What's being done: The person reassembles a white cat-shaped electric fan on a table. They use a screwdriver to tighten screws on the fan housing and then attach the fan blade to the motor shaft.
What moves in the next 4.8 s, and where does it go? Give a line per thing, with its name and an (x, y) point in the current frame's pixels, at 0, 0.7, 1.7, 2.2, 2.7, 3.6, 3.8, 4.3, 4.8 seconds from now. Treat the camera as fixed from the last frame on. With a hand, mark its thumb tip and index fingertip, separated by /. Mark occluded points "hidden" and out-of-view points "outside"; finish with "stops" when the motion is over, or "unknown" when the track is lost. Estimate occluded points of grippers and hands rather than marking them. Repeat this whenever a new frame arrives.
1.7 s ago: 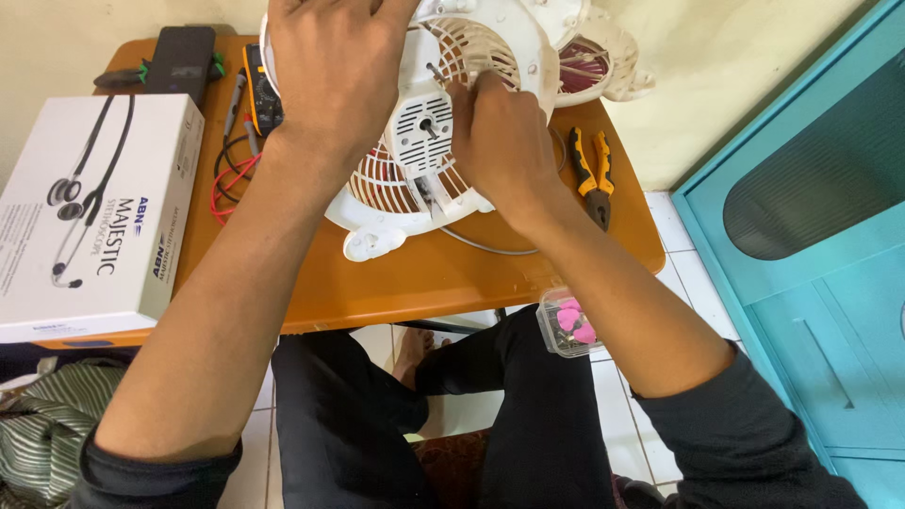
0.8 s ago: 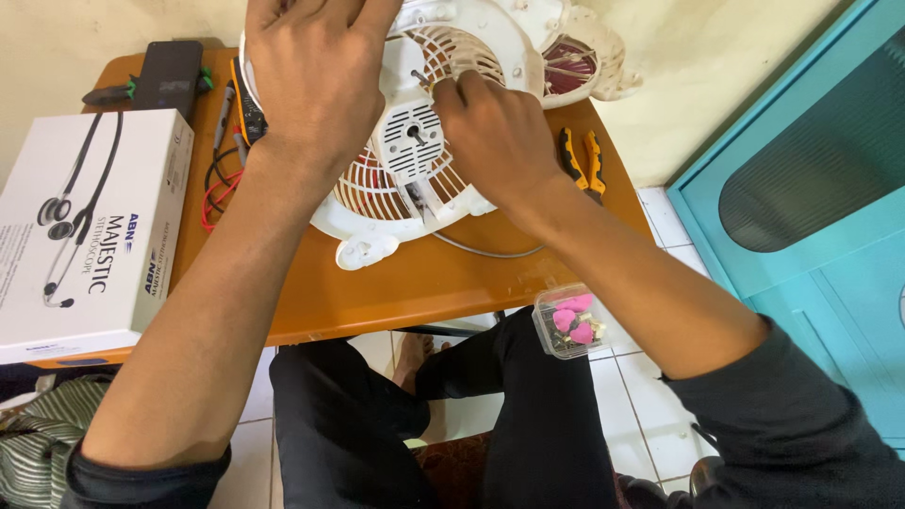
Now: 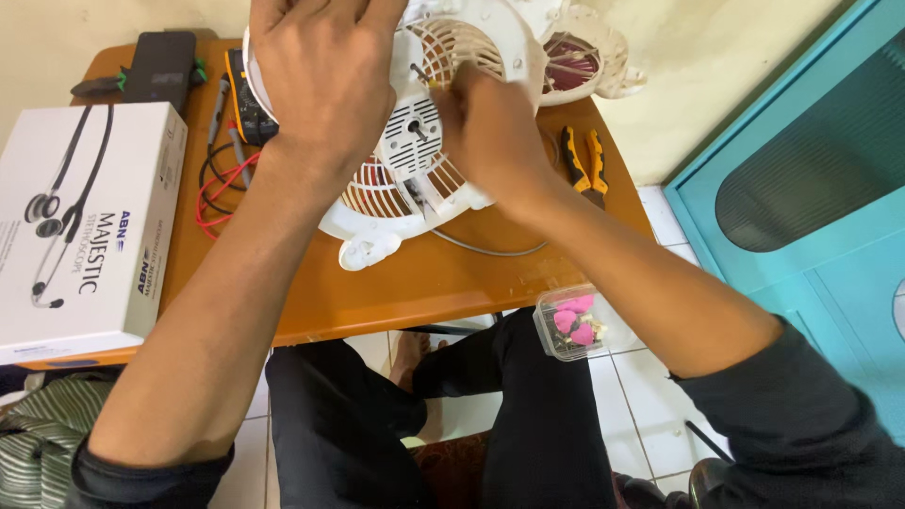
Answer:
right hand: (441, 94)/(453, 97) (440, 86)/(451, 94) (433, 104)/(438, 104) (432, 83)/(444, 80) (465, 108)/(456, 90) (454, 103)/(449, 71) (452, 125)/(442, 82) (449, 130)/(442, 86) (431, 87)/(430, 86)

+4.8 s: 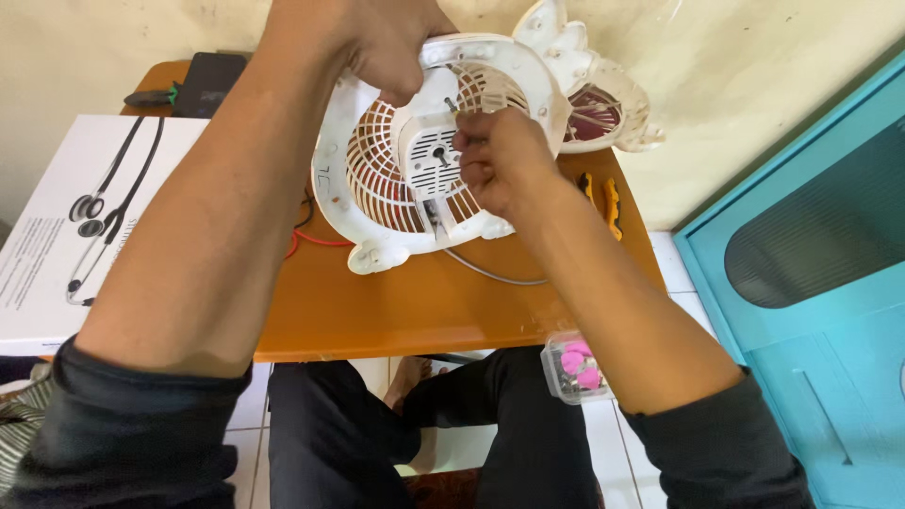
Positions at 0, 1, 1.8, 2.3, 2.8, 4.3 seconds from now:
yellow screwdriver with clear handle: (464, 120) (464, 129) (452, 115) (454, 104) (458, 117) (455, 114)
left hand: (379, 90)/(436, 61) (382, 91)/(397, 64) unknown
right hand: (464, 116)/(463, 115) (469, 117)/(455, 140) (407, 153)/(466, 60) (411, 144)/(463, 75) (434, 148)/(481, 88) (478, 154)/(469, 125)

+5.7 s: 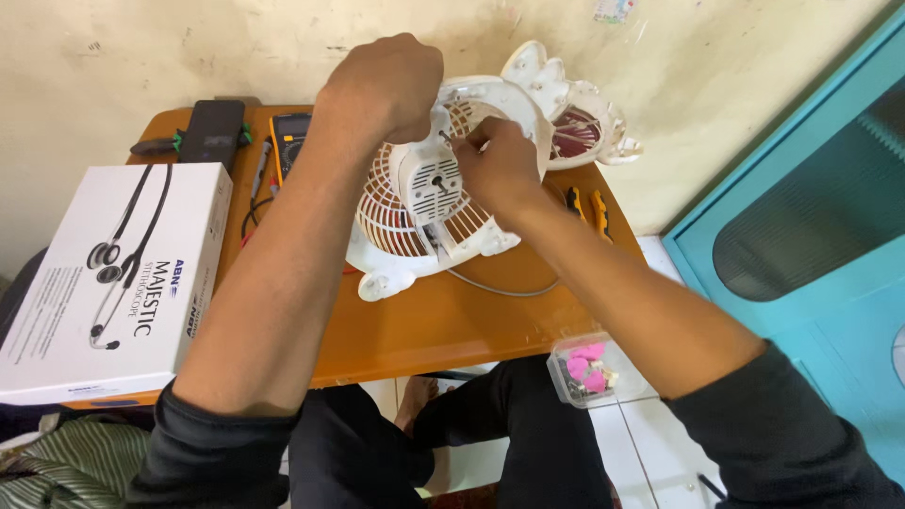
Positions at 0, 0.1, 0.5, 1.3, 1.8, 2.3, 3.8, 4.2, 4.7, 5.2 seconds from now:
white cat-shaped fan housing: (436, 173) (431, 179) (440, 175) (434, 172) (442, 165) (504, 245) stops
yellow screwdriver with clear handle: (457, 147) (454, 158) (461, 154) (462, 163) (628, 307) (685, 354) (665, 359) (672, 363) (673, 358) (661, 370)
left hand: (390, 121)/(400, 106) (396, 127)/(404, 102) (392, 125)/(405, 101) (391, 124)/(403, 98) (483, 173)/(498, 140) (608, 352)/(618, 337) (600, 357)/(606, 347) (599, 353)/(606, 340) (612, 357)/(610, 341) (604, 338)/(613, 329)
right hand: (454, 142)/(461, 147) (459, 144)/(464, 154) (479, 180)/(478, 163) (466, 162)/(464, 190) (626, 313)/(637, 287) (681, 354)/(697, 342) (666, 360)/(672, 355) (692, 363)/(689, 356) (700, 365)/(689, 362) (670, 370)/(668, 364)

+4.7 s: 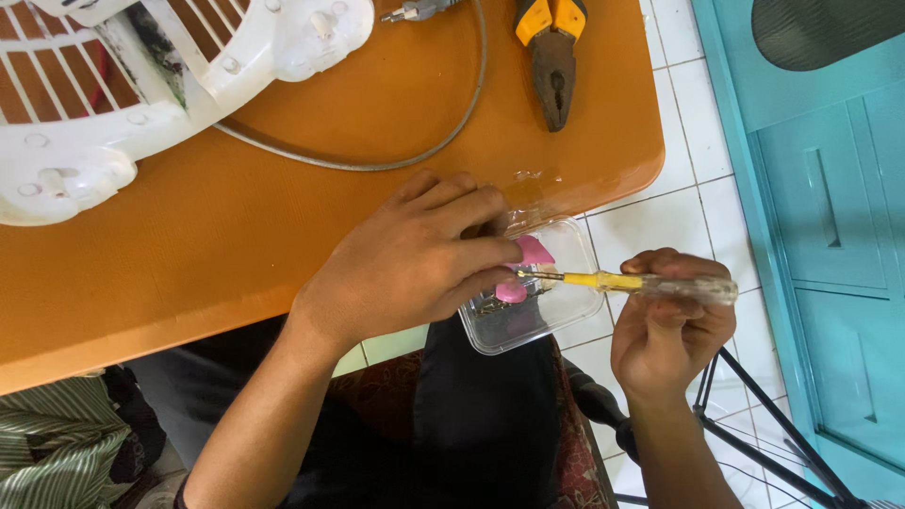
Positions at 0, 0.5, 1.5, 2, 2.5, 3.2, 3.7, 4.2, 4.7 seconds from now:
yellow screwdriver with clear handle: (633, 283) (602, 313) (644, 334) (611, 321) (620, 326) (618, 307) (666, 283) (647, 287) (638, 292)
small metal screw: hidden hidden hidden hidden hidden hidden (545, 290) (544, 297) (529, 300)
left hand: (512, 295)/(517, 263) (503, 262)/(522, 247) (497, 264)/(515, 252) (499, 267)/(523, 251) (499, 267)/(523, 253) (497, 268)/(517, 254) (520, 292)/(531, 262) (533, 345)/(540, 295) (517, 316)/(522, 297)
right hand: (675, 310)/(660, 291) (615, 324)/(619, 296) (670, 364)/(677, 327) (624, 353)/(639, 318) (624, 337)/(644, 315) (629, 325)/(638, 293) (733, 298)/(706, 277) (710, 298)/(680, 277) (700, 305)/(668, 283)

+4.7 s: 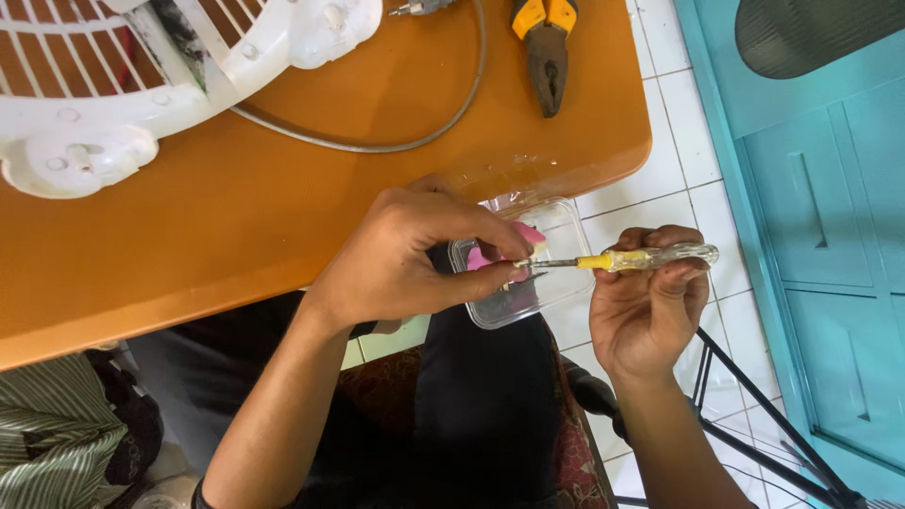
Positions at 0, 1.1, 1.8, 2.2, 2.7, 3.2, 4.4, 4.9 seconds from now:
yellow screwdriver with clear handle: (625, 260) (386, 231) (144, 161) (105, 205) (32, 249) (61, 256) outside outside
small metal screw: (522, 263) (245, 205) (12, 195) outside outside (6, 179) outside outside
left hand: (511, 279)/(515, 260) (225, 217)/(250, 191) outside outside outside outside/(9, 163) outside outside
right hand: (683, 267)/(653, 250) (461, 247)/(461, 198) (178, 137)/(188, 118) (150, 211)/(160, 168) (79, 285)/(94, 223) (106, 291)/(119, 225) (6, 292)/outside outside

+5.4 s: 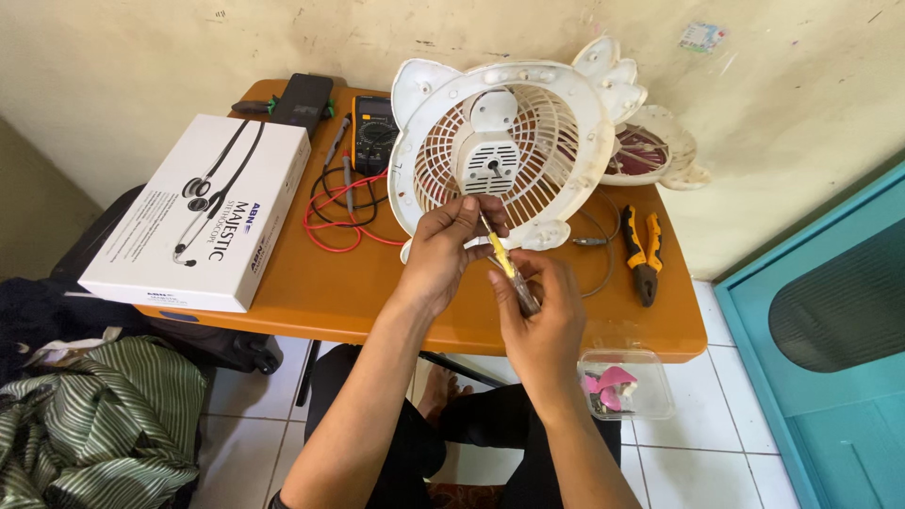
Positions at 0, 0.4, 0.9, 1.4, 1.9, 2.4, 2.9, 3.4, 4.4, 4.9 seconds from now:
yellow screwdriver with clear handle: (508, 266) (530, 259) (529, 171) (520, 151) (513, 145) (498, 138) (484, 128) (484, 126) (502, 158) (491, 145)
small metal screw: (481, 213) (505, 210) (498, 127) (483, 108) (479, 107) (464, 113) (452, 115) (456, 118) hidden hidden
left hand: (473, 201)/(500, 208) (490, 218)/(513, 222) (451, 187)/(392, 116) (434, 188)/(423, 137) (437, 192)/(419, 139) (431, 202)/(409, 138) (420, 206)/(403, 141) (417, 213)/(392, 142) (412, 208)/(387, 143) (416, 211)/(396, 144)
right hand: (492, 275)/(517, 255) (517, 260)/(539, 248) (526, 180)/(542, 171) (518, 156)/(535, 148) (508, 149)/(523, 138) (497, 142)/(508, 134) (487, 136)/(496, 133) (497, 141)/(500, 134) (501, 146)/(484, 106) (471, 155)/(472, 98)

